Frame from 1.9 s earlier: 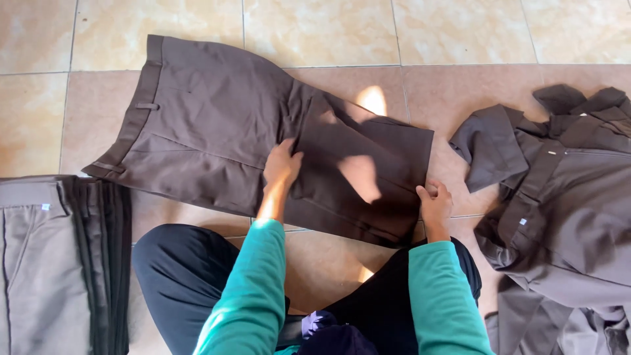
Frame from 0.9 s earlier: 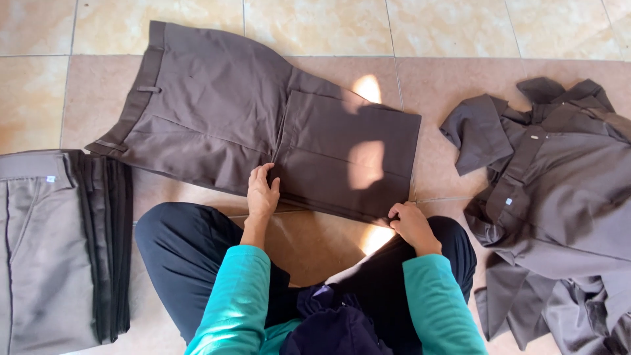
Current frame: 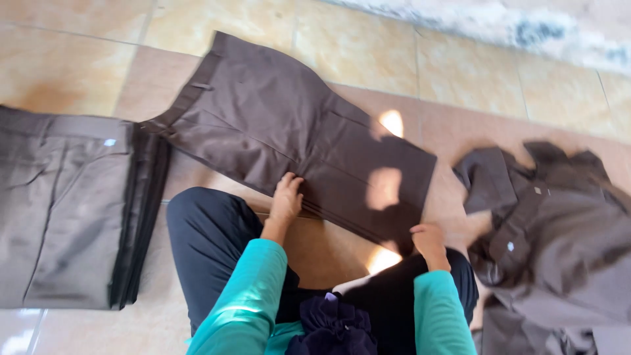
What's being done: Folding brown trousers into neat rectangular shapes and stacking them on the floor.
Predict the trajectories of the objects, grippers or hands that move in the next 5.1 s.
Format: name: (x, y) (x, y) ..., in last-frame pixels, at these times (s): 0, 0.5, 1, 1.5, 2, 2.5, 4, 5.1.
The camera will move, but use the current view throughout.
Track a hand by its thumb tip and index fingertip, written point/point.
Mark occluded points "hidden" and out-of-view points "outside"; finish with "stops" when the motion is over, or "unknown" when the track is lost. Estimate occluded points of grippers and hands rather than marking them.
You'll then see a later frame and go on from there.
brown trousers: (294, 140) (314, 155) (353, 181) (345, 182) (356, 193) (390, 166) (364, 173) (359, 182)
left hand: (302, 197)/(303, 179) (320, 224)/(318, 194) (386, 271)/(389, 251) (312, 198)/(301, 187) (306, 194)/(310, 195) (470, 103)/(448, 98) (290, 182)/(283, 178) (309, 140)/(291, 137)
right hand: (418, 232)/(418, 229) (473, 223)/(468, 214) (413, 128)/(427, 103) (358, 223)/(362, 209) (356, 267)/(366, 233) (417, 232)/(421, 215) (405, 250)/(408, 254) (432, 176)/(436, 185)

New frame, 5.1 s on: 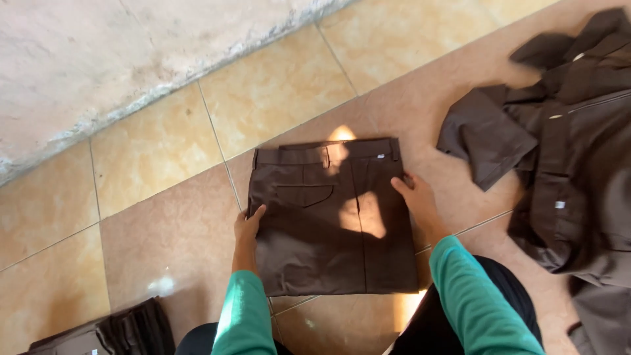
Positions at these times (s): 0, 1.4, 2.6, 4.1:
brown trousers: (331, 219) (342, 209) (339, 214) (341, 275)
left hand: (265, 207)/(252, 211) (327, 245)/(321, 224) (312, 224)/(296, 205) outside/(311, 347)
right hand: (391, 176)/(408, 174) (325, 243)/(329, 219) (382, 249)/(393, 228) (438, 284)/(415, 248)

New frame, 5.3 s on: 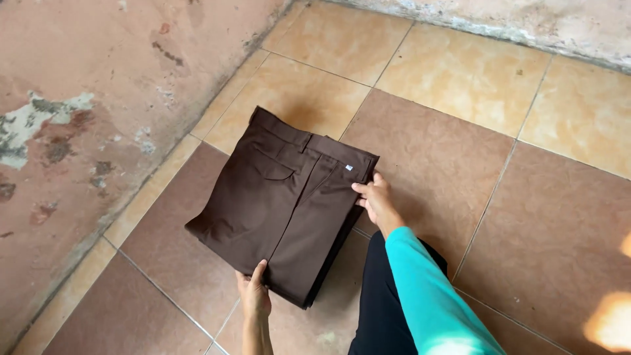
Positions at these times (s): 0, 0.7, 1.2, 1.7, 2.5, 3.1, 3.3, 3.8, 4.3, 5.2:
brown trousers: (281, 205) (319, 164) stops
brown trousers: outside outside outside outside outside outside outside (588, 278) (492, 224) (537, 236)
right hand: (356, 186)/(359, 170) (408, 206)/(412, 191) outside outside outside outside outside (574, 300)/(569, 286) outside outside

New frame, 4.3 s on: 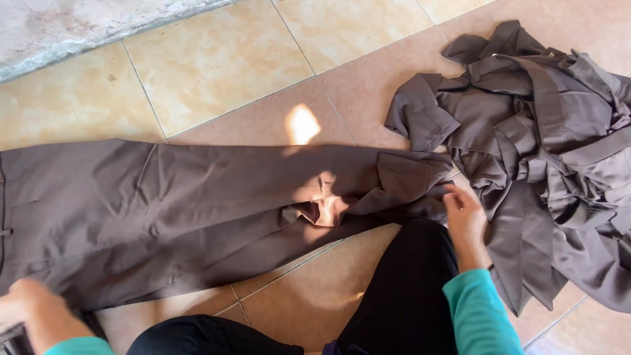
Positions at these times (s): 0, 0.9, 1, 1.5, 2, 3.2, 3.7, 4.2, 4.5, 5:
brown trousers: (217, 217) (246, 198) (239, 202) (249, 202) (254, 186) (257, 179) (251, 177) (256, 188) (247, 189) (264, 178)
right hand: (443, 197)/(443, 191) (456, 209)/(456, 203) (459, 202)/(456, 198) (451, 84)/(457, 69) (454, 156)/(455, 161) (466, 96)/(468, 84) (434, 140)/(447, 123) (473, 169)/(478, 160) (423, 130)/(421, 94) (534, 130)/(528, 114)

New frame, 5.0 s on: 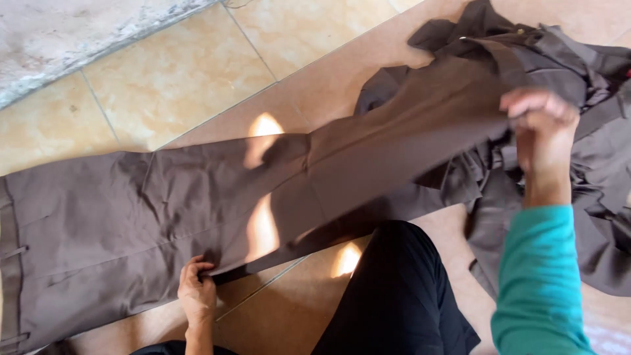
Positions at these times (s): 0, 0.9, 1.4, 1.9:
left hand: (203, 279)/(211, 268) (222, 280)/(227, 259) (318, 251)/(311, 237) (316, 255)/(309, 239)
right hand: (520, 124)/(512, 108) (429, 191)/(433, 178) (476, 123)/(471, 123) (458, 152)/(470, 150)

